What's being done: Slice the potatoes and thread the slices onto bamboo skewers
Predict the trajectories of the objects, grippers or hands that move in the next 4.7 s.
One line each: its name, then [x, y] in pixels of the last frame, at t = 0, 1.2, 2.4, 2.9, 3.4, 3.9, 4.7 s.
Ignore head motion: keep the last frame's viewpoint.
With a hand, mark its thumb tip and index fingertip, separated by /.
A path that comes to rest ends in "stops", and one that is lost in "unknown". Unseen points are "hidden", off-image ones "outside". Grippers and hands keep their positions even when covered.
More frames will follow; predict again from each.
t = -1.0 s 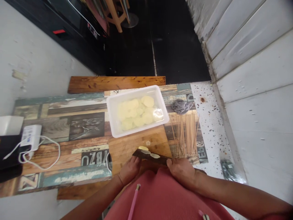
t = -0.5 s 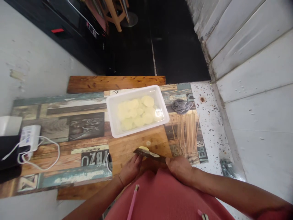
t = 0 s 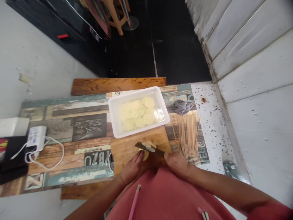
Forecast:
cleaver with wooden handle: [152, 149] [149, 152] [161, 122] [185, 137] [191, 147] [189, 147] [153, 160]
peeled potato chunk: [145, 154] [145, 156] [144, 161] [144, 161] [144, 161] [144, 161] [144, 152]
round potato slice: [152, 147] [155, 142] [155, 142] [156, 142] hidden hidden hidden
round potato slice: [151, 150] [162, 148] [162, 148] [162, 148] [166, 149] [164, 148] hidden
left hand: [139, 161]/[145, 153] [139, 162]/[145, 153] [133, 123]/[132, 112] [154, 143]/[155, 140] [162, 149]/[166, 147] [161, 147]/[163, 145] [142, 165]/[147, 161]
right hand: [169, 158]/[167, 160] [166, 158]/[165, 160] [182, 125]/[176, 120] [203, 153]/[200, 146] [207, 164]/[203, 158] [205, 165]/[201, 159] [173, 168]/[169, 164]

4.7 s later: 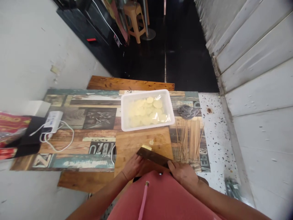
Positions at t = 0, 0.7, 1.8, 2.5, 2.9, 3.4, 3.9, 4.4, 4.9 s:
cleaver with wooden handle: [154, 158] [154, 157] [155, 156] [154, 153] [154, 151] [155, 158] [153, 153] [153, 157] [155, 158]
round potato slice: hidden hidden hidden hidden [148, 145] [149, 151] [151, 152] [154, 156] [155, 157]
right hand: [173, 168]/[170, 164] [174, 167]/[171, 164] [174, 167]/[172, 166] [173, 164]/[171, 164] [170, 160]/[168, 161] [175, 168]/[173, 171] [170, 162]/[168, 163] [173, 166]/[171, 169] [174, 169]/[173, 172]

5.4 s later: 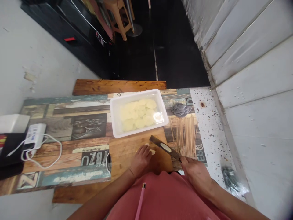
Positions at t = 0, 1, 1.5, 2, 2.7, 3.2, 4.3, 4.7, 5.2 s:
cleaver with wooden handle: [166, 148] [164, 142] [156, 153] [149, 160] [149, 159] [150, 159] [149, 157] [151, 161] [150, 159]
peeled potato chunk: [147, 146] [144, 151] [142, 154] [142, 152] stops
round potato slice: [166, 147] [159, 154] hidden hidden hidden hidden hidden hidden hidden
left hand: [150, 154]/[152, 152] [153, 150]/[155, 153] [140, 168]/[145, 160] [141, 167]/[145, 163] [139, 166]/[144, 163] [140, 166]/[143, 163] [141, 167]/[144, 161] [140, 167]/[142, 164] [141, 166]/[145, 159]
right hand: [186, 163]/[183, 165] [180, 154]/[177, 148] [175, 164]/[173, 164] [171, 164]/[167, 163] [171, 164]/[168, 166] [172, 165]/[170, 167] [169, 163]/[167, 165] [172, 167]/[170, 170] [170, 164]/[168, 165]

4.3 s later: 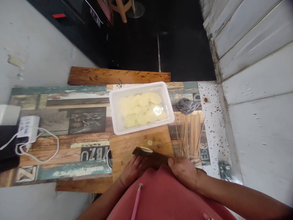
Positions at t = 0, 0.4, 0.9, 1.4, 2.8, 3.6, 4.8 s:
cleaver with wooden handle: [152, 156] [154, 160] [153, 158] [149, 154] [175, 131] [151, 161] [153, 159]
peeled potato chunk: [146, 149] [145, 150] [145, 150] hidden [151, 161] [145, 150] [145, 150]
round potato slice: [147, 150] [150, 155] [152, 154] [154, 154] hidden hidden hidden
left hand: [144, 166]/[147, 159] [142, 165]/[145, 161] [144, 165]/[148, 158] [141, 164]/[146, 158] [142, 149]/[148, 143] [140, 166]/[143, 162] [140, 165]/[145, 161]
right hand: [174, 163]/[172, 165] [177, 168]/[175, 171] [175, 164]/[173, 165] [168, 158]/[167, 159] [189, 152]/[187, 147] [175, 169]/[170, 168] [176, 167]/[173, 169]

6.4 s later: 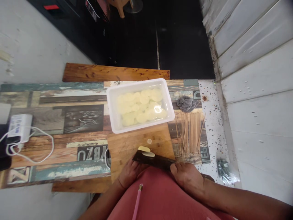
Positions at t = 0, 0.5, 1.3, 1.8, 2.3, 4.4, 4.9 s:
cleaver with wooden handle: [153, 159] [153, 158] [150, 152] [154, 137] [157, 134] hidden hidden
few overlapping potato slices: [148, 154] [149, 154] [145, 147] [145, 128] [145, 126] hidden hidden
left hand: [139, 165]/[144, 161] [141, 166]/[144, 160] [139, 165]/[145, 157] [135, 159]/[137, 151] [144, 134]/[146, 117] unknown
right hand: [177, 168]/[175, 172] [175, 167]/[173, 169] [168, 158]/[167, 160] [178, 141]/[172, 136] [177, 136]/[172, 131] unknown

